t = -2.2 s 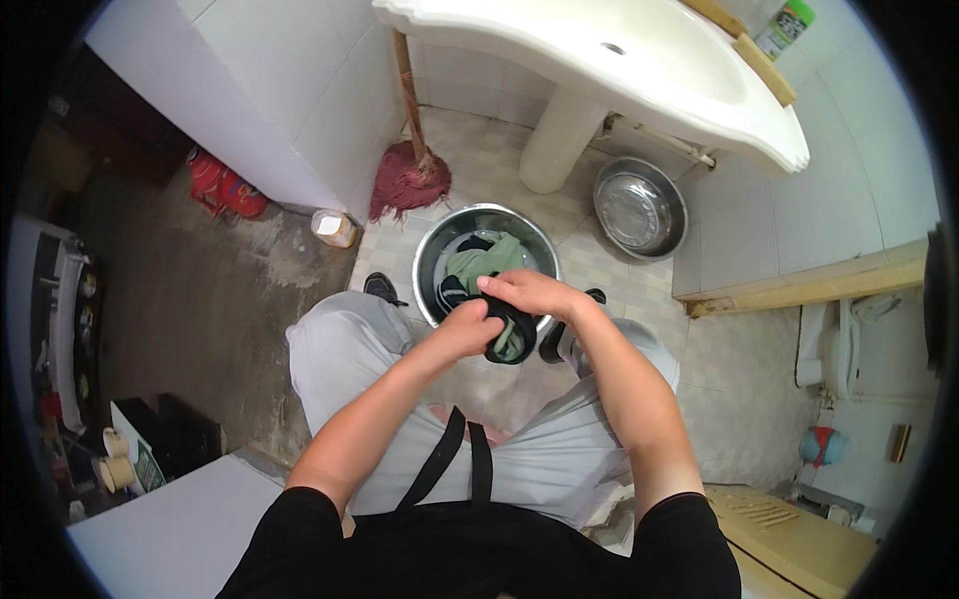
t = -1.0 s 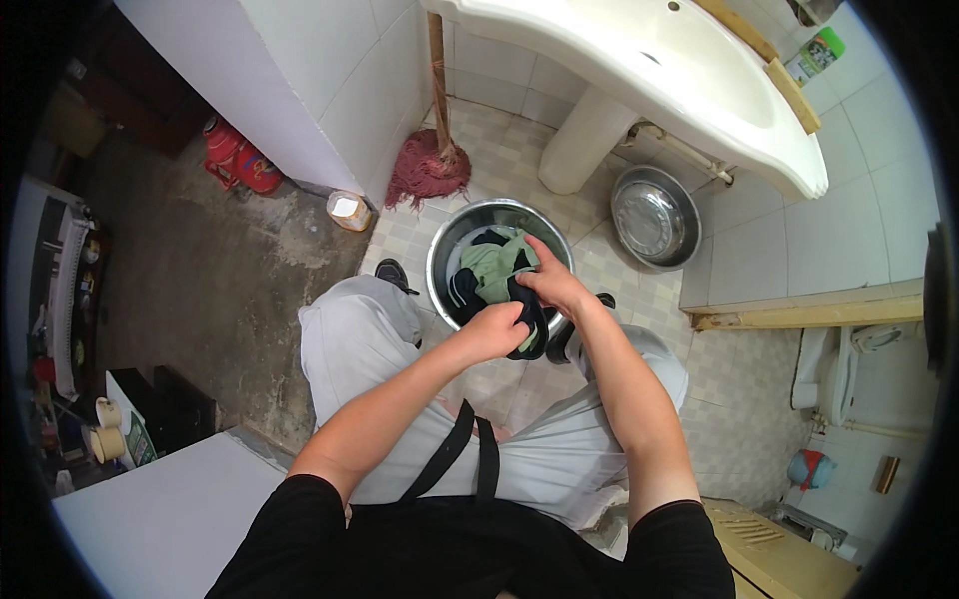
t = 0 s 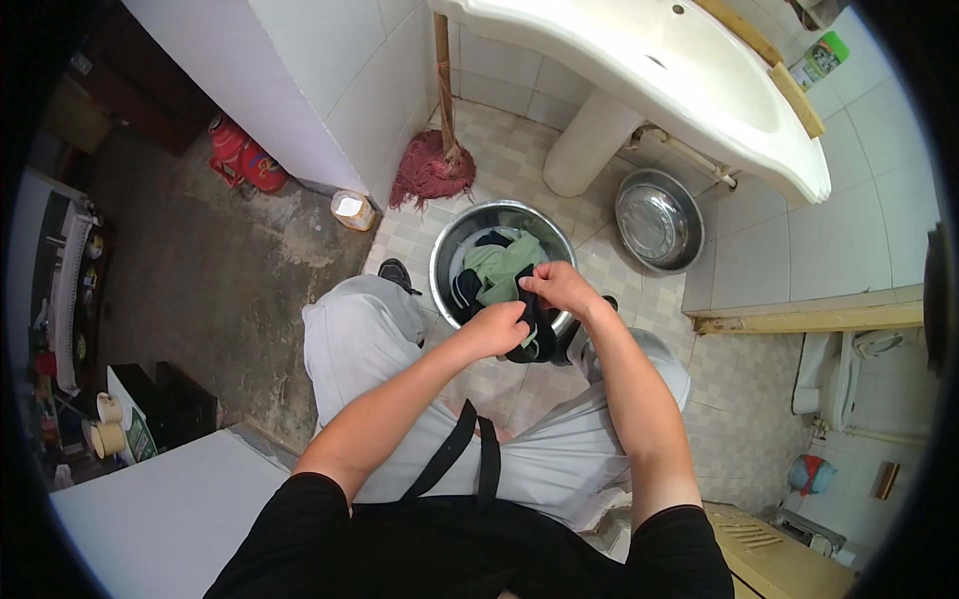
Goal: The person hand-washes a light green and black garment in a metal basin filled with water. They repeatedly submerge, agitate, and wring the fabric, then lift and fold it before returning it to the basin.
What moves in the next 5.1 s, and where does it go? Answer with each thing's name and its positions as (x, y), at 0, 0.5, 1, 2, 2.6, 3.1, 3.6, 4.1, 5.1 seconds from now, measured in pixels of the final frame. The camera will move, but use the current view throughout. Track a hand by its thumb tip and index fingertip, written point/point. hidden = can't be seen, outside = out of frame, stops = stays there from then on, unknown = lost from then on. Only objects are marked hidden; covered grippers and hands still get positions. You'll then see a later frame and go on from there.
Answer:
light green and black garment: (503, 282) (520, 270) (527, 273) (524, 272) (503, 267) (555, 235) (620, 158) (502, 255) (500, 269)
left hand: (523, 326)/(518, 326) (523, 301)/(515, 296) (510, 306)/(507, 284) (504, 299)/(522, 295) (532, 305)/(541, 302) (498, 256)/(513, 250) (481, 263)/(493, 257) (507, 291)/(518, 287) (498, 392)/(503, 385)
right hand: (521, 282)/(538, 292) (561, 230)/(570, 243) (580, 232)/(573, 229) (569, 251)/(552, 245) (540, 301)/(543, 282) (660, 152)/(668, 127) unknown

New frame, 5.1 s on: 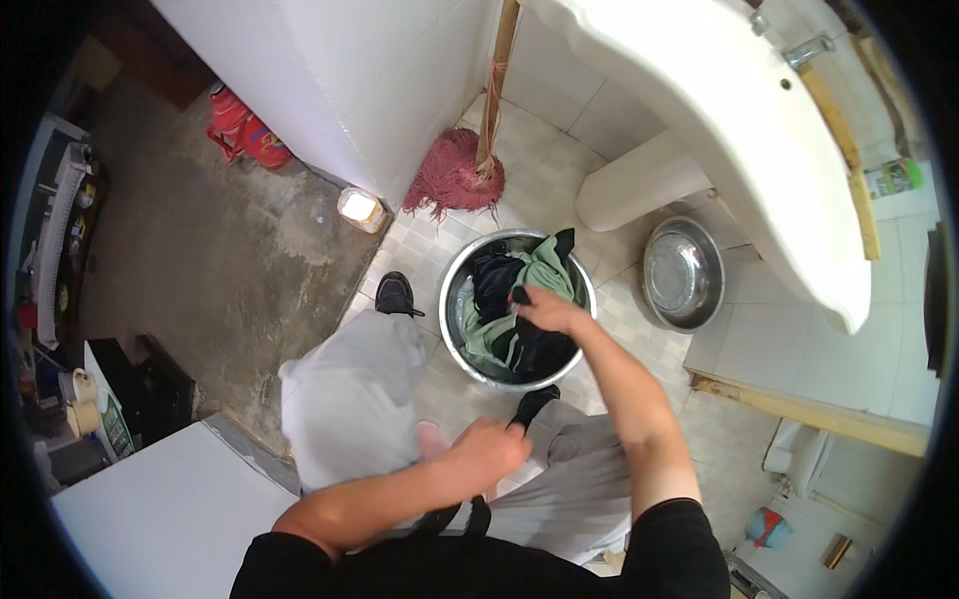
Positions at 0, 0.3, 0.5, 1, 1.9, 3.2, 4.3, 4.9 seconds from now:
light green and black garment: (518, 308) (597, 329) (722, 383) (576, 325) (506, 315) (551, 371) (537, 363) (537, 362)
left hand: (503, 457)/(508, 450) (534, 443)/(542, 437) (525, 407)/(541, 406) (522, 315)/(536, 316) (438, 392)/(452, 360) (527, 378)/(540, 348) (487, 364)/(496, 345) (487, 367)/(492, 351)
right hand: (517, 309)/(517, 295) (728, 285)/(718, 253) unknown

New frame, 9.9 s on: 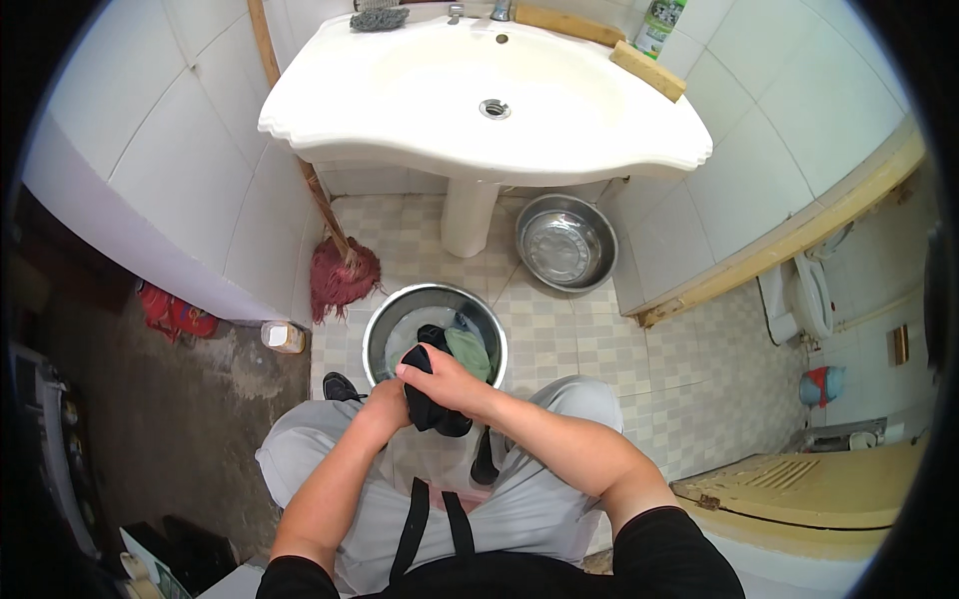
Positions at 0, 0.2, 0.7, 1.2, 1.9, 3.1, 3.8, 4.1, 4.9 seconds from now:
light green and black garment: (437, 380) (433, 381) (474, 311) (466, 303) (437, 368) (437, 373) (436, 376) (431, 347) (441, 367)
left hand: (417, 410)/(413, 397) (417, 411)/(411, 387) (426, 390)/(415, 358) (415, 392)/(407, 362) (384, 440)/(385, 424) (388, 447)/(393, 434) (412, 348)/(408, 361) (406, 319)/(415, 325) (415, 359)/(415, 363)
right hand: (399, 369)/(405, 370) (402, 367)/(405, 365) (501, 230)/(487, 225) (571, 150)/(531, 131) (435, 351)/(435, 329) (426, 345)/(437, 321) (413, 352)/(412, 345) (426, 330)/(423, 319) (421, 343)/(427, 320)

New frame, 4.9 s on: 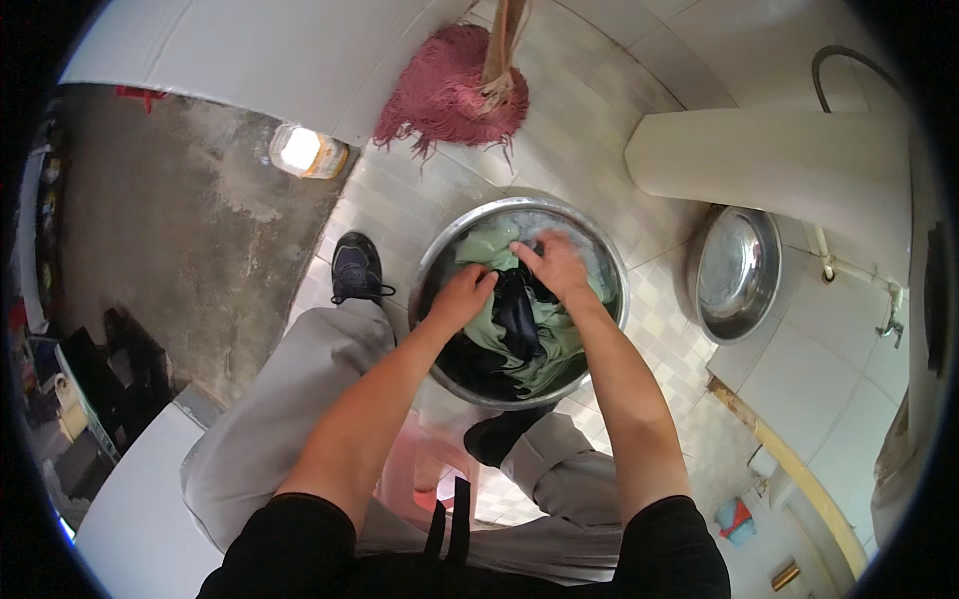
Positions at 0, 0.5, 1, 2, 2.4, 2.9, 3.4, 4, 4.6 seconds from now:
left hand: (491, 276)/(486, 273) (486, 261)/(494, 266) (500, 301)/(495, 284) (496, 254)/(501, 263) (496, 281)/(493, 295) (494, 267)/(479, 281) (471, 271)/(471, 273) (527, 284)/(526, 278) (515, 306)/(506, 282)
right hand: (512, 257)/(537, 228) (543, 274)/(544, 242) (491, 329)/(506, 285) (518, 265)/(515, 259) (517, 333)/(556, 277) (499, 284)/(522, 250) (485, 258)/(513, 225) (553, 376)/(575, 323) (525, 335)/(545, 276)

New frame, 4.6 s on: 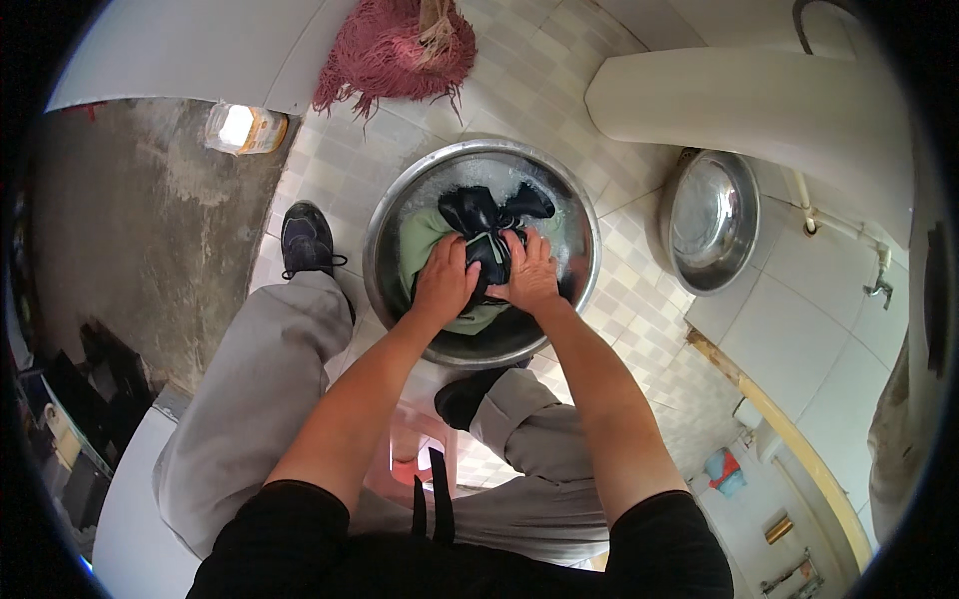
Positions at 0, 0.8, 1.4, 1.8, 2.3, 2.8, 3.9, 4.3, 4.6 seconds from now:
light green and black garment: (479, 255) (471, 262) (477, 230) (472, 237) (508, 316) (510, 495) (564, 491) (562, 491) (546, 460)
left hand: (475, 265)/(463, 241) (434, 264)/(438, 254) (425, 375)/(432, 350) (456, 403)/(461, 385) (438, 377)/(443, 349) (471, 381)/(467, 274) (553, 467)/(574, 396) (542, 443)/(542, 428) (536, 421)/(539, 409)
right hand: (489, 295)/(506, 232) (495, 254)/(501, 218) (505, 284)/(541, 265) (497, 276)/(502, 245) (567, 342)/(574, 308) (575, 504)/(579, 484) (661, 521)/(623, 496) (696, 514)/(656, 485) (691, 457)/(666, 420)

